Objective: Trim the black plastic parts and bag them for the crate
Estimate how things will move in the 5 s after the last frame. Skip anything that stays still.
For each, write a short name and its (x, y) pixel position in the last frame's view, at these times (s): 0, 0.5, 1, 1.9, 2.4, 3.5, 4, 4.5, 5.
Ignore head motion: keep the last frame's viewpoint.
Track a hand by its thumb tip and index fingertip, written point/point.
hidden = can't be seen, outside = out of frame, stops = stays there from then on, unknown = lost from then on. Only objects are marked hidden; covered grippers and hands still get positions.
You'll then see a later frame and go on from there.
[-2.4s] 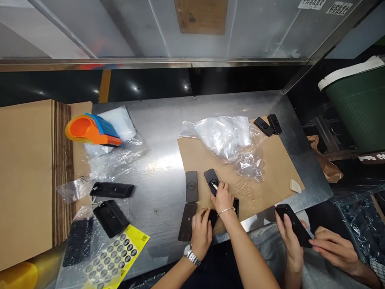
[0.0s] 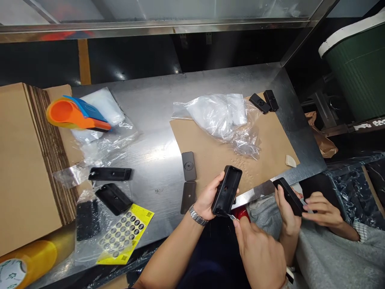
black plastic shell: (227, 191) (227, 190) (219, 183) (216, 179) (216, 177) (196, 178) (191, 178) (182, 176) (181, 178)
white-handled trimming knife: (233, 216) (232, 217) (237, 211) (232, 212) (231, 207) (223, 215) (223, 215) (225, 215) (220, 216)
left hand: (224, 173)/(236, 185) (223, 172)/(235, 183) (212, 167)/(228, 175) (208, 167)/(224, 170) (210, 165)/(226, 173) (186, 169)/(206, 158) (180, 175)/(201, 160) (167, 179)/(178, 159) (161, 185)/(174, 161)

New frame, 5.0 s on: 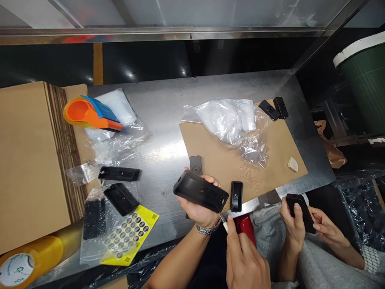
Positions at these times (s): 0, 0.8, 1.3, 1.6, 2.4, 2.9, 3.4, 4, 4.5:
black plastic shell: (201, 192) (215, 192) (221, 192) (226, 191) (227, 175) stops
black plastic shell: (196, 165) (196, 165) (196, 165) (196, 165) (195, 165) (208, 176) (217, 182) (223, 187) (225, 189)
white-handled trimming knife: (225, 224) (228, 225) (244, 220) (251, 208) (243, 206) (237, 204) (234, 211) (232, 215) (232, 217)
left hand: (175, 194)/(188, 169) (192, 184)/(206, 167) (206, 174)/(227, 183) (215, 173)/(233, 183) (211, 169)/(193, 160) (195, 163)/(214, 162) (207, 167)/(225, 172) (218, 170)/(231, 180) (220, 171)/(233, 182)
right hand: (292, 215)/(283, 200) (293, 195)/(278, 185) (299, 177)/(293, 167) (247, 219)/(244, 206) unknown

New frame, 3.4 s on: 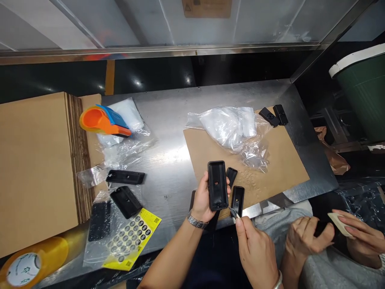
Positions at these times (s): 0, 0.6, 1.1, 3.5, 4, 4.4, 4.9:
black plastic shell: (218, 185) (223, 190) (225, 193) (209, 188) stops
white-handled trimming knife: (235, 214) (232, 219) (233, 221) hidden hidden (224, 220) (224, 220)
left hand: (209, 171)/(226, 176) (220, 174)/(232, 184) (221, 176)/(233, 186) (196, 176)/(218, 175) (196, 177)/(217, 177) (193, 180)/(216, 179) (190, 183)/(213, 180)
right hand: (238, 223)/(239, 233) (239, 225)/(241, 233) (243, 232)/(242, 227) unknown

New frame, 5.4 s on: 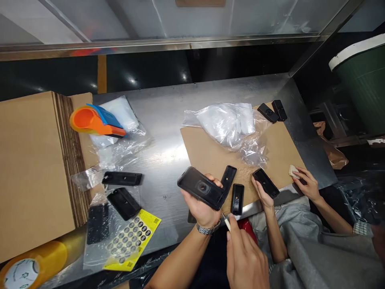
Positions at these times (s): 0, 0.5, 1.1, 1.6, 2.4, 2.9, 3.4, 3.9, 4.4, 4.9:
black plastic shell: (202, 189) (200, 192) (203, 188) (223, 192) (232, 191) (238, 194) (238, 193) (236, 191) (227, 186) (217, 190)
white-handled trimming knife: (227, 222) (224, 224) (224, 220) (237, 220) hidden hidden hidden hidden hidden hidden
left hand: (182, 187)/(198, 171) (179, 195)/(191, 173) (184, 188)/(208, 178) (212, 177)/(233, 187) (225, 176)/(241, 184) (230, 178)/(246, 186) (231, 178)/(250, 188) (234, 179)/(240, 188) (226, 182)/(228, 184) (220, 179)/(223, 186)

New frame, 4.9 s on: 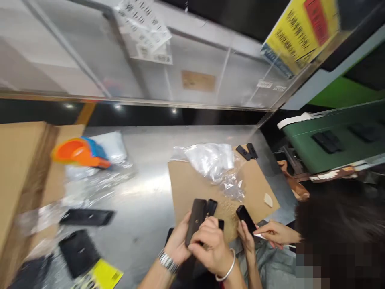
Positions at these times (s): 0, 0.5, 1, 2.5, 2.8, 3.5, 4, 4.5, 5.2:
black plastic shell: (211, 208) (211, 208) (211, 208) (211, 208) (211, 208) (211, 208) (205, 215) (198, 210) (176, 261)
black plastic shell: (197, 222) (186, 222) (184, 223) (168, 273) (168, 270) (176, 252) (177, 202) stops
left hand: (199, 212)/(202, 218) (188, 210)/(193, 218) (185, 210)/(191, 219) (179, 241)/(195, 238) (180, 238)/(195, 236) (180, 231)/(194, 233) (180, 198)/(180, 195) (191, 207)/(197, 204) (181, 230)/(194, 249)
right hand: (189, 247)/(192, 252) (182, 247)/(180, 250) (183, 249)/(183, 255) (201, 237)/(199, 236) (201, 235)/(198, 232) (201, 221)/(201, 217) (208, 213)/(214, 209) (195, 215)/(208, 198) (203, 229)/(201, 226)

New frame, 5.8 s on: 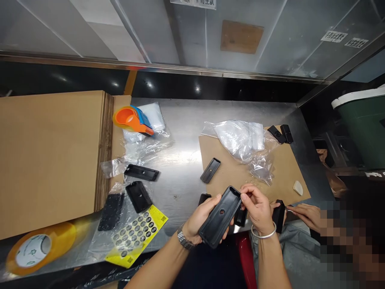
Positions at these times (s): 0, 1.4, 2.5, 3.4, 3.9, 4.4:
black plastic shell: (218, 219) (218, 219) (232, 209) (229, 213) (232, 194) (242, 202)
black plastic shell: (220, 217) (223, 184) (224, 173) stops
left hand: (221, 194)/(234, 214) (230, 190)/(224, 179) (233, 189)/(243, 200) (230, 190)/(242, 202) (228, 185)/(232, 182) (239, 210)/(239, 190)
right hand: (243, 196)/(241, 195) (246, 193)/(246, 191) (251, 194)/(248, 186) (249, 194)/(250, 193) (235, 205)/(238, 189) (247, 193)/(246, 183)

